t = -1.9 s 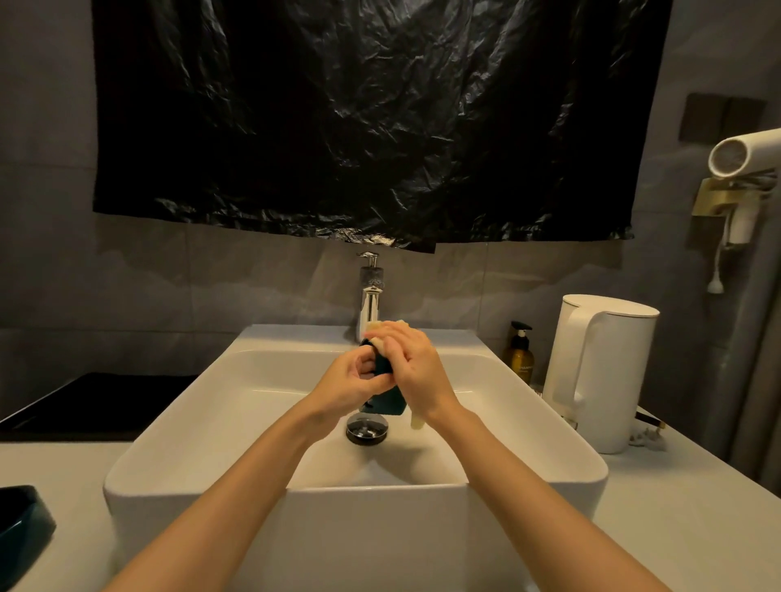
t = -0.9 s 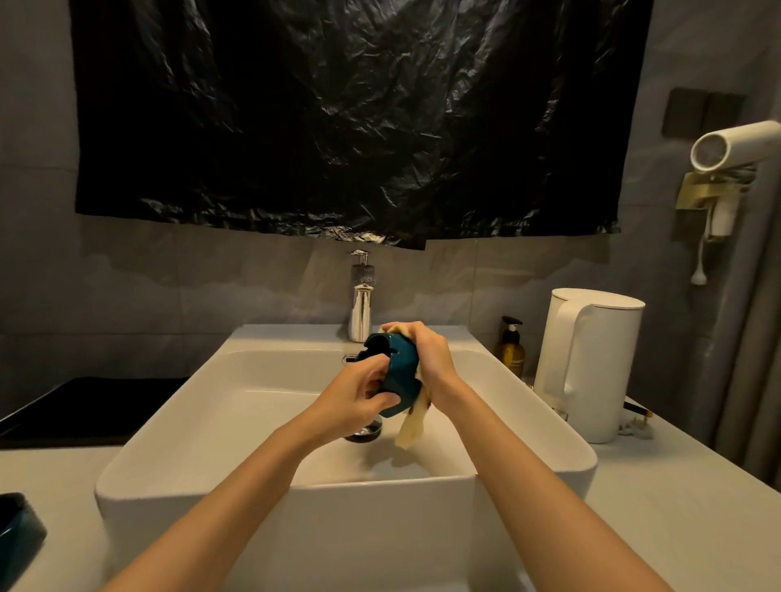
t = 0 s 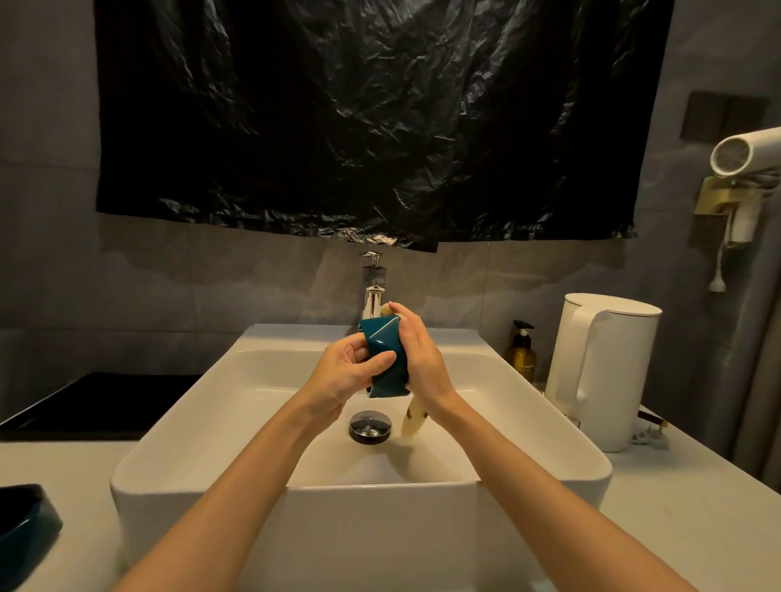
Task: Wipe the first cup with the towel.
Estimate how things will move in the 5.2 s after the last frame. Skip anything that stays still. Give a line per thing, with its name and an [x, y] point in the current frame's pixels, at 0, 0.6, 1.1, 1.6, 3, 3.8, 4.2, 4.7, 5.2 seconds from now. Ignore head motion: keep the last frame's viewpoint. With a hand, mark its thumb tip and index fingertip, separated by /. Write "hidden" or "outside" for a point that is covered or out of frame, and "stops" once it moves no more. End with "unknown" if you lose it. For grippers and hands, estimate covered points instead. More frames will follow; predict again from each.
dark teal faceted cup: [384, 354] [381, 377] [391, 368] [399, 352] [379, 364] [401, 352] [388, 349] [367, 358] [354, 356]
yellow polka-dot towel: [414, 415] [389, 317] [429, 413] [411, 423] [416, 416] [416, 423] [409, 418] [406, 409] [392, 437]
left hand: [394, 353]/[389, 333] [397, 366]/[401, 352] [412, 383]/[415, 366] [412, 379]/[416, 352] [405, 390]/[408, 371] [410, 392]/[414, 361] [389, 343]/[393, 330] [360, 325]/[373, 328] [351, 319]/[367, 322]
right hand: [400, 319]/[387, 302] [386, 337]/[367, 321] [399, 329]/[379, 322] [408, 314]/[383, 339] [397, 336]/[372, 328] [414, 313]/[388, 338] [403, 314]/[378, 316] [388, 328]/[376, 305] [377, 339]/[363, 310]

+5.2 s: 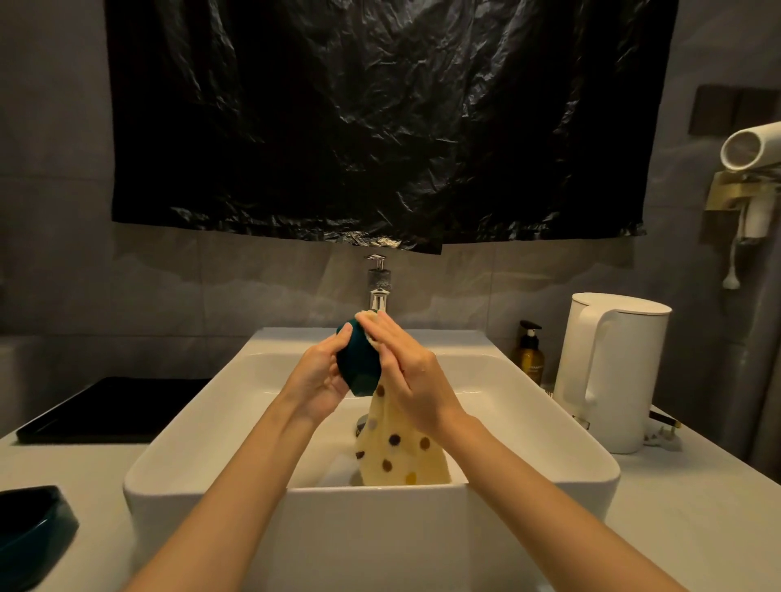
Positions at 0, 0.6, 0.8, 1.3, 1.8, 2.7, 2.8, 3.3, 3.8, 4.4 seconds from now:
dark teal faceted cup: [359, 359] [369, 355] [370, 353] [353, 336] [346, 331] [334, 342] [347, 350] [361, 351] [361, 348] [396, 344]
yellow polka-dot towel: [397, 439] [412, 431] [410, 429] [405, 418] [403, 419] [378, 439] [380, 437] [386, 425] [390, 425] [492, 371]
left hand: [355, 322]/[371, 325] [360, 327]/[372, 328] [355, 324]/[369, 328] [323, 316]/[341, 318] [312, 317]/[331, 314] [328, 322]/[348, 320] [343, 325]/[360, 324] [352, 327]/[366, 329] [346, 323]/[360, 326] [381, 318]/[396, 314]
right hand: [380, 341]/[366, 313] [401, 325]/[388, 302] [408, 327]/[396, 308] [402, 332]/[388, 315] [395, 335]/[383, 319] [351, 359]/[345, 315] [363, 346]/[358, 310] [385, 332]/[365, 322] [390, 335]/[368, 358] [499, 263]/[482, 285]

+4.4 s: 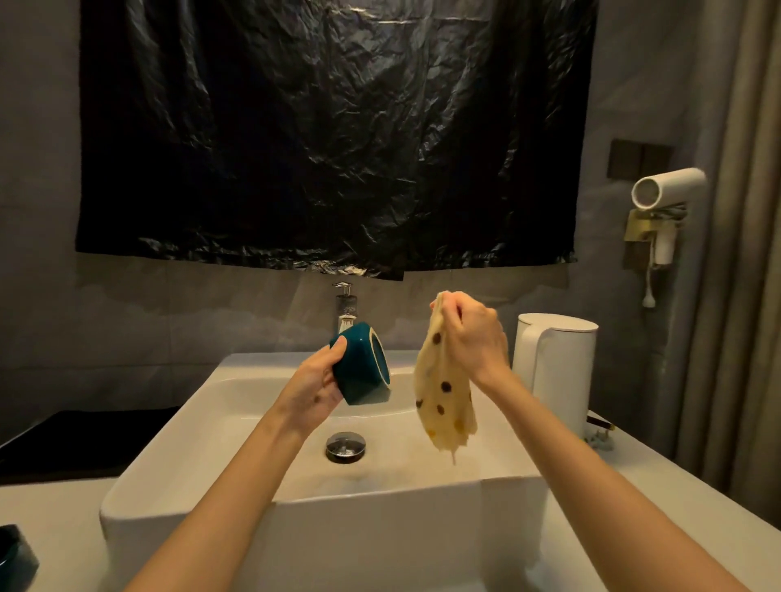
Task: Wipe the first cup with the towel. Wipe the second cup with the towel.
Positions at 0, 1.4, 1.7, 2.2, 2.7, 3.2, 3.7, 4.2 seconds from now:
dark teal faceted cup: [361, 365] [336, 420] [135, 436] outside outside outside outside outside
dark teal faceted cup: [15, 560] [15, 560] [15, 560] [15, 560] [15, 560] [15, 560] outside outside
yellow polka-dot towel: [442, 385] [604, 556] stops
left hand: [347, 342]/[360, 338] [327, 453]/[334, 453] [105, 491]/[122, 484] outside outside outside outside outside
right hand: [448, 292]/[435, 311] [355, 438]/[339, 402] [144, 484]/[148, 447] outside outside outside outside outside

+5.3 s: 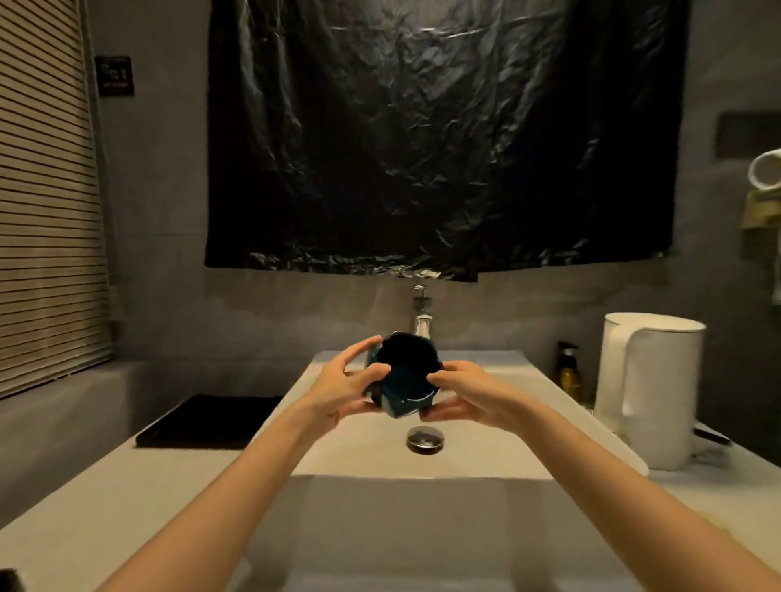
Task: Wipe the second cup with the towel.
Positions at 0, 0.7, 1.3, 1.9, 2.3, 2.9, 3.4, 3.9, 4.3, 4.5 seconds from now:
dark teal faceted cup: [404, 372] [454, 387] [454, 392] [474, 423] [476, 434] [464, 419] [451, 417] [455, 412] stops
yellow polka-dot towel: [709, 567] [709, 567] [709, 567] [709, 567] [685, 543] [488, 395] [460, 383] [465, 407] [458, 409] [464, 429]
left hand: [392, 372]/[385, 343] [436, 424]/[448, 358] [452, 405]/[434, 350] [468, 418]/[455, 387] [470, 428]/[462, 398] [459, 408]/[440, 387] [451, 402]/[435, 379] stops
right hand: [424, 381]/[419, 376] [469, 394]/[478, 353] [479, 381]/[472, 361] [659, 441]/[656, 424] [695, 548]/[692, 537] [479, 396]/[479, 384] [459, 420]/[439, 401] [466, 410]/[457, 382] [451, 390]/[451, 383] [452, 411]/[439, 397]

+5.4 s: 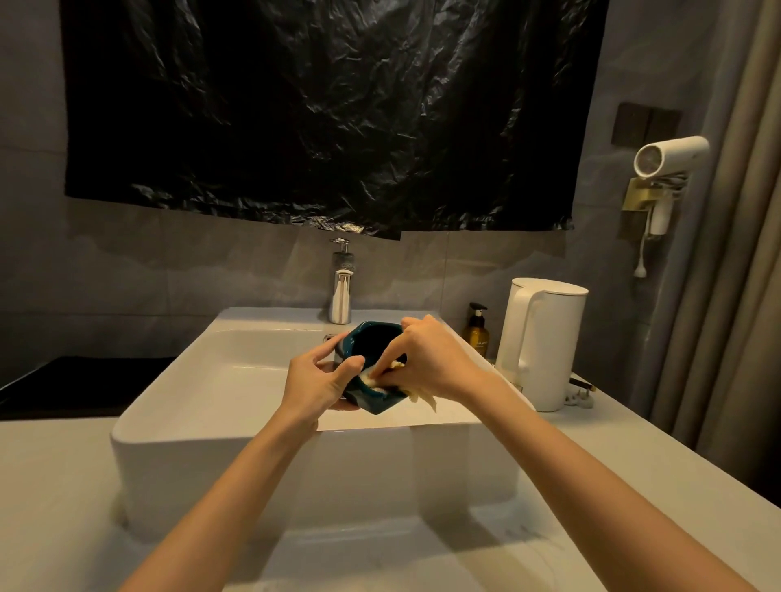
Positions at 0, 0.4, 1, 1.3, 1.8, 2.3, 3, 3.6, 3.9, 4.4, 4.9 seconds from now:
dark teal faceted cup: [371, 365] [368, 362] [373, 370] [369, 367] [374, 372] [372, 374] [365, 363] [351, 329] [336, 336] [331, 346] [342, 352]
yellow polka-dot towel: [390, 381] [381, 373] [382, 361] [379, 372] [390, 372] [371, 362] [389, 377] [404, 327] [373, 343] [368, 369] [379, 375]
left hand: [364, 357]/[350, 333] [361, 354]/[347, 333] [370, 359]/[355, 334] [366, 355]/[352, 335] [369, 363]/[354, 337] [368, 358]/[352, 336] [360, 360]/[345, 331] [341, 325]/[321, 303] [334, 333]/[312, 305] [332, 338]/[308, 309] [346, 345]/[327, 313]
right hand: [370, 374]/[366, 361] [365, 368]/[361, 358] [380, 342]/[392, 346] [360, 363]/[356, 351] [379, 374]/[380, 355] [362, 349]/[363, 339] [384, 358]/[375, 351] [409, 302]/[408, 297] [364, 324]/[367, 313] [356, 350]/[349, 355] [365, 359]/[358, 345]

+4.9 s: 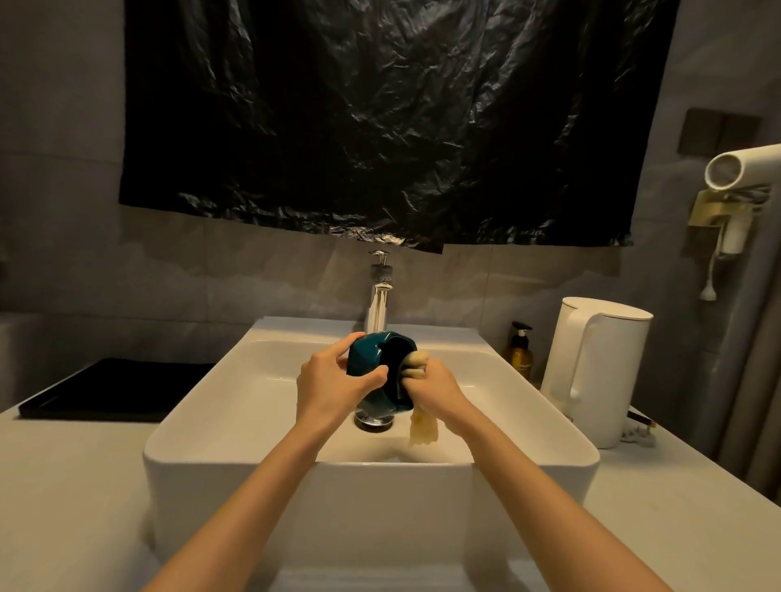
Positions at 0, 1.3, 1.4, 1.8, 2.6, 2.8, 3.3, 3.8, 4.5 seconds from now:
dark teal faceted cup: [381, 372] [380, 394] [382, 397] [383, 400] [378, 393] [372, 398] [372, 395] [377, 406] [375, 407]
yellow polka-dot towel: [420, 400] [415, 415] [422, 416] [424, 419] [413, 405] [412, 417] [413, 415] [418, 424] [416, 427]
left hand: [385, 366]/[366, 329] [382, 377]/[366, 353] [388, 381]/[372, 353] [386, 378]/[373, 354] [382, 372]/[372, 356] [380, 373]/[366, 360] [374, 365]/[363, 367] stops
right hand: [403, 380]/[396, 364] [396, 396]/[391, 374] [402, 390]/[399, 377] [398, 390]/[393, 376] [400, 379]/[394, 370] [392, 405]/[386, 380] [372, 385]/[371, 371] [394, 395]/[385, 385] [386, 383]/[380, 382]

